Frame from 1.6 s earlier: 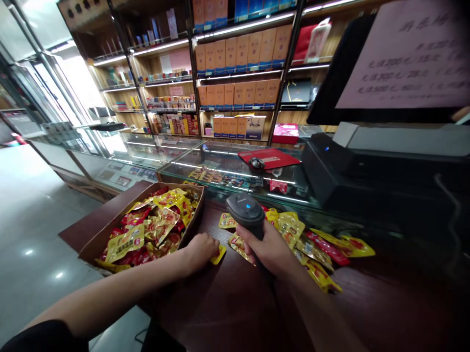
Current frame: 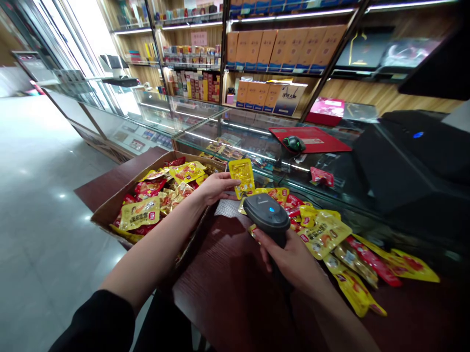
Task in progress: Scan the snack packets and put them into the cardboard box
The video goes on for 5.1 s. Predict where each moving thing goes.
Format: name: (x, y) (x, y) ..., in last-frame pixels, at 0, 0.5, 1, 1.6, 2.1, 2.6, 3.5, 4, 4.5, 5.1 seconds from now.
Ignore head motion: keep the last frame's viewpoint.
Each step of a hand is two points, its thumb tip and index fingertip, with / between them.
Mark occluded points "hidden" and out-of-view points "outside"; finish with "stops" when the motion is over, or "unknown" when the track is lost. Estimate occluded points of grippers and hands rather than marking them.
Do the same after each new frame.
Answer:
black handheld barcode scanner: (269, 221) (268, 221) (277, 218) (336, 206) (335, 218) (297, 222) (291, 221) (296, 223) (296, 225) (360, 222)
small yellow-gold snack packet: (248, 207) (248, 207) (248, 207) (268, 209) (258, 189) (266, 184) (269, 187) (264, 180) (183, 137) hidden
left hand: (244, 183)/(244, 180) (249, 180)/(247, 178) (189, 160)/(188, 145) (265, 222)/(269, 203) (267, 189)/(263, 188) (272, 195)/(268, 186) (274, 203)/(273, 191) (269, 190)/(264, 180) (183, 145)/(181, 136) (224, 170)/(224, 164)
right hand: (253, 229)/(259, 238) (253, 230)/(257, 233) (262, 227)/(265, 234) (316, 212)/(313, 223) (318, 225)/(316, 230) (284, 231)/(285, 229) (277, 230)/(280, 231) (280, 230)/(282, 227) (280, 236)/(278, 234) (337, 229)/(335, 247)

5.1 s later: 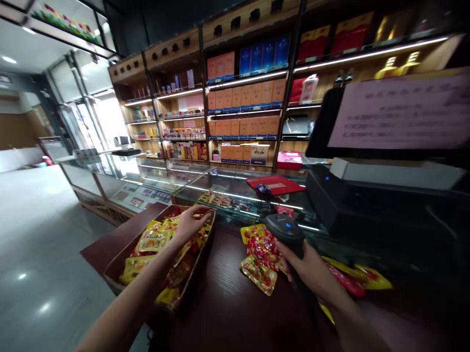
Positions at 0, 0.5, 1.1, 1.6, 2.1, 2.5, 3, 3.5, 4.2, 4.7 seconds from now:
black handheld barcode scanner: (286, 236) (298, 233) (282, 237) (268, 242) (265, 245) (265, 245) (267, 243) (263, 245) (285, 235) (285, 236)
yellow snack packet with red print: (250, 233) (259, 232) (249, 252) (244, 234) (244, 235) (244, 234) (241, 229) hidden hidden hidden
shiny gold snack packet: (259, 274) (259, 274) (259, 274) (259, 274) (259, 274) (259, 274) (259, 274) (259, 274) (259, 274) (269, 287)
left hand: (211, 215)/(211, 211) (258, 236)/(255, 231) (250, 252)/(250, 246) (249, 237)/(245, 232) (249, 240)/(246, 233) (249, 240)/(248, 235) (246, 233)/(242, 227) unknown
right hand: (275, 242)/(282, 257) (286, 237)/(291, 247) (271, 243)/(276, 250) (259, 250)/(264, 251) (256, 252)/(260, 254) (256, 252)/(260, 255) (257, 251)/(263, 254) (254, 252)/(261, 259) (274, 241)/(281, 251) (274, 243)/(281, 250)

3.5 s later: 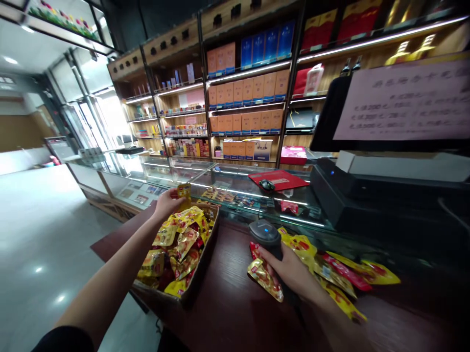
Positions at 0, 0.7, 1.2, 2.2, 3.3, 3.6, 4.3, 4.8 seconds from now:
black handheld barcode scanner: (267, 240) (289, 230) (289, 231) (271, 240) (272, 238) (273, 238) (323, 258) (366, 309)
shiny gold snack packet: (265, 279) (265, 279) (273, 279) (252, 219) (248, 216) (217, 192) hidden hidden
right hand: (257, 247)/(264, 254) (278, 236)/(284, 245) (277, 238)/(284, 244) (263, 246)/(267, 248) (264, 245)/(268, 249) (263, 245)/(268, 250) (307, 260)/(316, 269) (343, 303)/(350, 318)

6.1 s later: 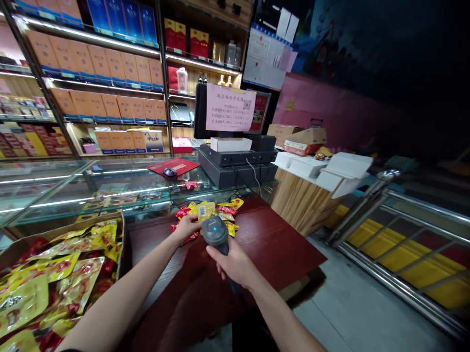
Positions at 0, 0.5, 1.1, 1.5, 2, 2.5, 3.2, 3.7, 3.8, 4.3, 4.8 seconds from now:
black handheld barcode scanner: (216, 238) (215, 239) (221, 241) (204, 243) (219, 238) (238, 236) (231, 239) (230, 241) (229, 242) (225, 244) (225, 244)
pale gold snack packet: (206, 210) (207, 213) (195, 204) (56, 218) hidden hidden hidden hidden hidden hidden hidden
red snack packet: hidden hidden hidden hidden (186, 233) (189, 225) (199, 219) (204, 224) stops
left hand: (210, 224)/(210, 220) (210, 226)/(210, 222) (200, 213)/(198, 208) (82, 225)/(76, 214) (153, 219)/(151, 212) (191, 234)/(190, 222) (200, 220)/(200, 219) (205, 227)/(204, 225) (205, 227)/(205, 224) (207, 234)/(206, 226) (208, 233)/(205, 227)
right hand: (209, 246)/(213, 246) (208, 249)/(212, 249) (211, 249)/(215, 250) (192, 255)/(199, 257) (210, 247)/(215, 252) (229, 242)/(232, 247) (222, 246)/(226, 250) (222, 249)/(225, 252) (221, 249)/(224, 252) (217, 251)/(220, 252) (217, 252)/(221, 254)

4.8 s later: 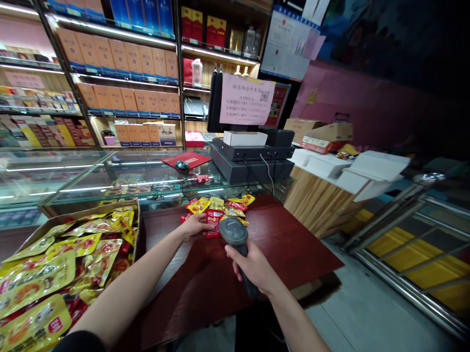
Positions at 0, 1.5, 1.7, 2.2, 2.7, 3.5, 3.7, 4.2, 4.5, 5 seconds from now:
black handheld barcode scanner: (235, 238) (253, 235) (252, 236) (245, 236) (241, 235) (226, 238) (225, 237) (224, 239) (196, 240) (219, 235)
red snack packet: (214, 218) (89, 241) (89, 241) (89, 241) (89, 241) (89, 241) (89, 241) (89, 241) hidden hidden
red snack packet: hidden (194, 228) (194, 228) (187, 222) (200, 213) (205, 219) (205, 220) (193, 209) (75, 212) hidden
left hand: (218, 226)/(215, 220) (201, 217)/(200, 215) (200, 220)/(199, 217) (202, 233)/(205, 224) (202, 216)/(202, 216) (212, 231)/(209, 228) (212, 232)/(208, 230) (199, 219)/(195, 215) (99, 216)/(97, 208) (162, 212)/(159, 204)
right hand: (227, 245)/(231, 248) (244, 241)/(246, 248) (244, 241)/(247, 249) (236, 241)/(240, 248) (232, 242)/(236, 247) (217, 245)/(222, 248) (217, 246)/(222, 248) (215, 249)/(221, 251) (184, 254)/(192, 253) (208, 245)/(213, 249)

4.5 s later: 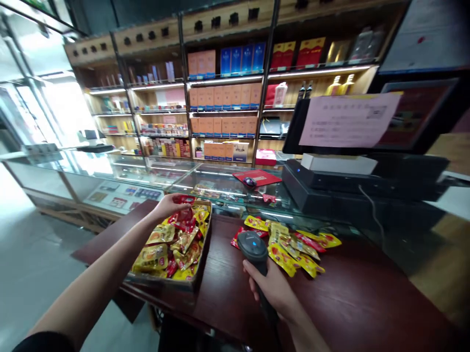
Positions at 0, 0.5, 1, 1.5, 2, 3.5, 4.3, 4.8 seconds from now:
black handheld barcode scanner: (254, 253) (279, 260) (319, 284) (299, 274) (292, 266) (264, 258) (319, 279) (332, 288)
red snack packet: (237, 239) (237, 239) (247, 235) (260, 242) (264, 245) (194, 192) hidden hidden
left hand: (193, 206)/(192, 200) (229, 217)/(227, 211) (253, 246)/(248, 234) (264, 241)/(263, 235) (268, 243)/(263, 239) (204, 197)/(198, 192) (270, 234)/(265, 229) (282, 275)/(288, 263)
right hand: (242, 259)/(248, 265) (266, 263)/(270, 272) (305, 283)/(307, 293) (287, 275)/(291, 283) (280, 269)/(283, 276) (252, 263)/(257, 271) (306, 279)/(307, 290) (317, 286)/(319, 299)

